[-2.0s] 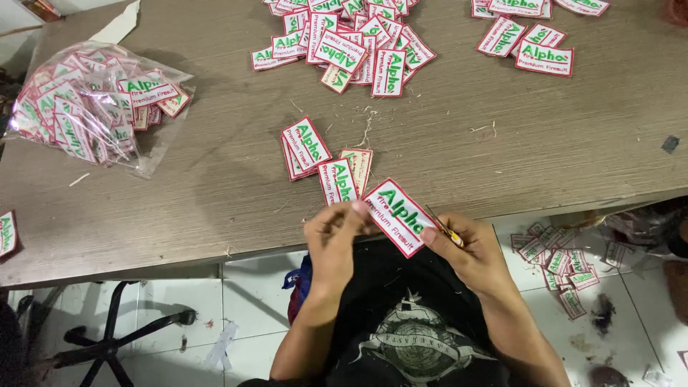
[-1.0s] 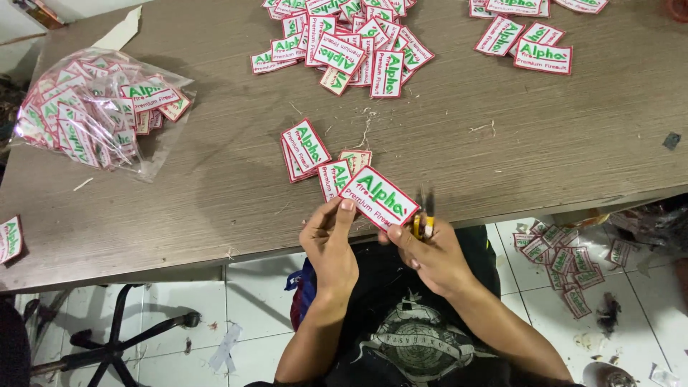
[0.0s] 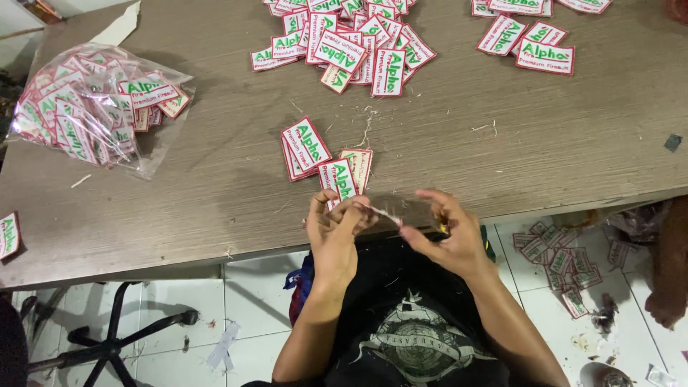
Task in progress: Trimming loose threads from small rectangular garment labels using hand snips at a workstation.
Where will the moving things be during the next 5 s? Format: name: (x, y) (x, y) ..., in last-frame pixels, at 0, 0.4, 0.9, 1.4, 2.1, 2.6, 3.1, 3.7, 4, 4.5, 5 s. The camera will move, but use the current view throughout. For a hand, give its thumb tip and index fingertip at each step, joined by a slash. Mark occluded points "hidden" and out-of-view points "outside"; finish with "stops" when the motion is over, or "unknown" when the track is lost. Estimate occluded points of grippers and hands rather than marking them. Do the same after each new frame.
red-bordered Alpha garment label: (385, 213) (408, 238) (401, 234) (396, 235) (402, 217) (395, 226) (398, 232) (391, 219) (397, 212) (397, 215) (399, 219)
yellow-handled thread snips: (441, 224) (458, 226) (442, 234) (435, 236) (429, 225) (409, 224) (442, 229) (426, 227) (417, 221) stops
left hand: (362, 203)/(336, 197) (375, 246)/(359, 243) (374, 212)/(372, 211) (379, 216)/(378, 207) (373, 213)/(380, 218) (381, 222)/(387, 224) (353, 215)/(363, 231) (383, 214)/(380, 206) (394, 214)/(389, 202) (395, 218)/(392, 205) (391, 219)/(391, 209)
right hand: (403, 228)/(416, 193) (419, 223)/(417, 214) (414, 227)/(435, 217) (409, 230)/(429, 217) (406, 229)/(426, 219) (399, 226)/(413, 217) (418, 224)/(422, 226) (413, 231)/(424, 221) (405, 228)/(424, 220) stops

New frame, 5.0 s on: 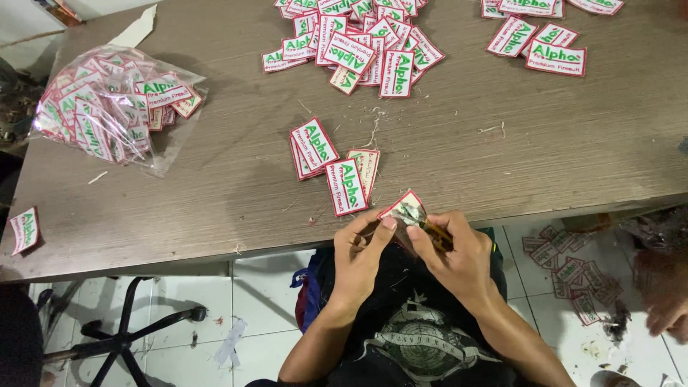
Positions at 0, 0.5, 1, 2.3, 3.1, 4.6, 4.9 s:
red-bordered Alpha garment label: (405, 218) (408, 229) (410, 243) (406, 227) (405, 233) (399, 235) (398, 232)
yellow-handled thread snips: (426, 225) (427, 226) (441, 230) (437, 224) (439, 224) (432, 228) (422, 237)
left hand: (397, 218)/(397, 208) (400, 222)/(398, 212) (370, 201)/(373, 199) (391, 219)/(392, 212) (351, 192)/(371, 192) (390, 218)/(393, 211) (397, 222)/(394, 215)
right hand: (415, 226)/(433, 224) (414, 225)/(429, 225) (419, 232)/(424, 243) (424, 230)/(433, 228) (415, 223)/(421, 233) (422, 232)/(428, 224) (419, 238)/(425, 232)

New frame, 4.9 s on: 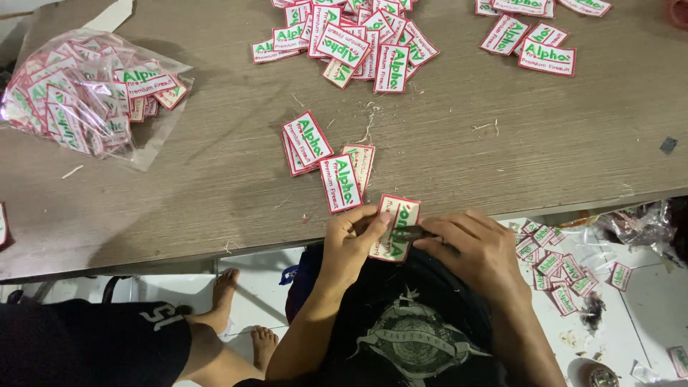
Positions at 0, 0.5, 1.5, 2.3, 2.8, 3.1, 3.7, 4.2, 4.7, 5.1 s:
red-bordered Alpha garment label: (394, 228) (391, 227) (424, 207) (415, 220) (396, 250) (398, 255) (401, 257) (400, 256) (378, 229) (367, 213)
yellow-handled thread snips: (420, 233) (419, 231) (462, 215) (453, 210) (417, 228) (425, 227) (424, 233) (424, 239) (424, 244) (421, 228)
left hand: (394, 218)/(390, 211) (385, 220)/(384, 207) (377, 220)/(384, 219) (396, 233)/(386, 190) (388, 223)/(399, 225) (397, 226)/(405, 229) (399, 227)/(409, 230) (399, 228)/(405, 230) (364, 204)/(368, 201) (345, 204)/(346, 199)
right hand: (417, 235)/(424, 228) (409, 232)/(419, 233) (428, 205)/(430, 219) (424, 203)/(430, 226) (424, 232)/(417, 247) (423, 232)/(422, 247) (425, 231)/(419, 247) (423, 228)/(421, 249) (400, 250)/(406, 262) (398, 249)/(405, 231)

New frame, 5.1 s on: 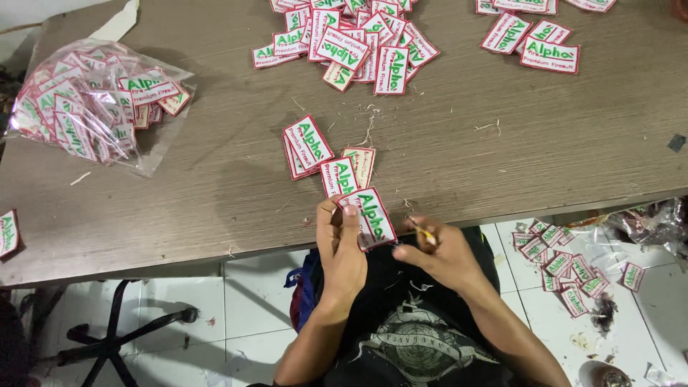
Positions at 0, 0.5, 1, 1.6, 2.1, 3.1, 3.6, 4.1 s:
red-bordered Alpha garment label: (368, 218) (380, 216) (383, 207) (410, 202) (411, 263) (400, 257) (402, 257) (406, 232)
yellow-handled thread snips: (423, 232) (430, 231) (460, 224) (462, 226) (455, 249) (451, 242) (449, 239) (458, 222)
left hand: (346, 210)/(346, 205) (363, 209)/(355, 198) (388, 220)/(388, 215) (352, 224)/(372, 253) (414, 260)/(413, 247) (400, 233)/(406, 233) (406, 236)/(406, 239) (366, 236)/(375, 246)
right hand: (399, 254)/(407, 235) (401, 234)/(413, 249) (436, 215)/(429, 228) (440, 223)/(434, 232) (429, 244)/(427, 251) (429, 230)/(430, 255) (425, 234)/(434, 253) (434, 220)/(435, 233)

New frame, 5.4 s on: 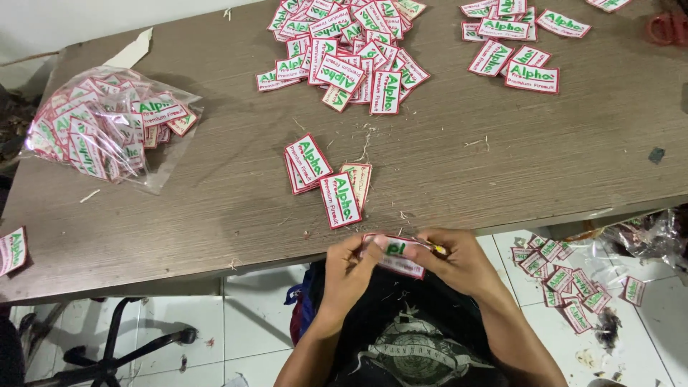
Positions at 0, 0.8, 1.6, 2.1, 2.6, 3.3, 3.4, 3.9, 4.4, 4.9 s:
red-bordered Alpha garment label: (396, 256) (396, 230) (390, 273) (385, 277) (390, 251) (399, 224) (398, 225) (404, 220) (399, 232) (401, 253)
yellow-handled thread snips: (432, 247) (442, 222) hidden hidden (442, 237) (455, 223) (455, 225) (460, 221) (449, 224) (404, 251)
left hand: (386, 241)/(387, 245) (304, 208)/(317, 206) (384, 243)/(386, 256) (387, 243)/(378, 267) (332, 217)/(345, 219) (347, 223)/(359, 217) (392, 260)/(392, 261) (354, 231)/(377, 227) (363, 235)/(361, 229) (373, 248)/(376, 244)
right hand: (405, 250)/(415, 261) (411, 219)/(414, 236) (408, 234)/(415, 253) (406, 241)/(407, 257) (413, 230)/(414, 240) (428, 220)/(433, 240) (428, 219)/(433, 240) (433, 214)/(435, 235) (450, 230)/(444, 224) (396, 255)/(406, 242)

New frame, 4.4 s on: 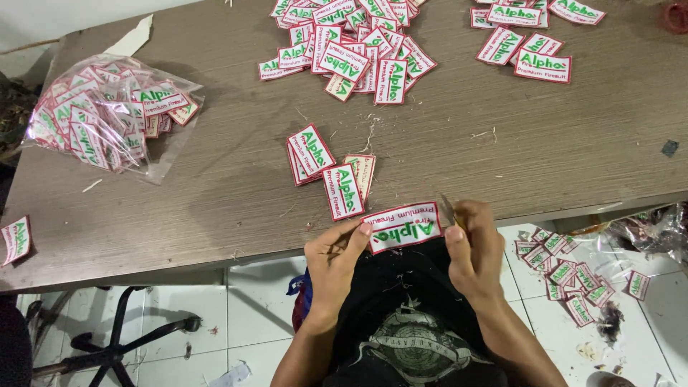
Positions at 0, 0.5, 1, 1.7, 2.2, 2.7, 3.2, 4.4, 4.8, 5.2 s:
red-bordered Alpha garment label: (403, 227) (405, 248) (406, 250) (397, 245) (393, 242) (396, 250) (389, 235) (368, 55) stops
yellow-handled thread snips: (454, 218) (408, 245) (455, 232) (457, 230) (482, 213) (469, 238) (455, 227) (423, 210) (424, 221) (434, 215)
red-bordered Alpha garment label: (344, 191) (344, 191) (344, 191) (344, 191) (344, 191) (344, 191) (344, 191) (385, 212) (387, 224) (394, 214)
left hand: (366, 229)/(364, 222) (376, 242)/(379, 239) (373, 240)/(376, 234) (395, 257)/(386, 239) (396, 252)/(390, 250) (387, 255)/(395, 252) (346, 241)/(375, 221) (338, 198)/(346, 204) (328, 191)/(339, 198) (382, 241)/(374, 260)
right hand: (455, 224)/(449, 218) (400, 249)/(410, 236) (431, 239)/(448, 222) (428, 230)/(428, 237) (461, 208)/(435, 214) (436, 245)/(432, 233) (416, 235)/(422, 214) (392, 210)/(401, 221) (396, 223)/(408, 240) (401, 210)/(414, 232)

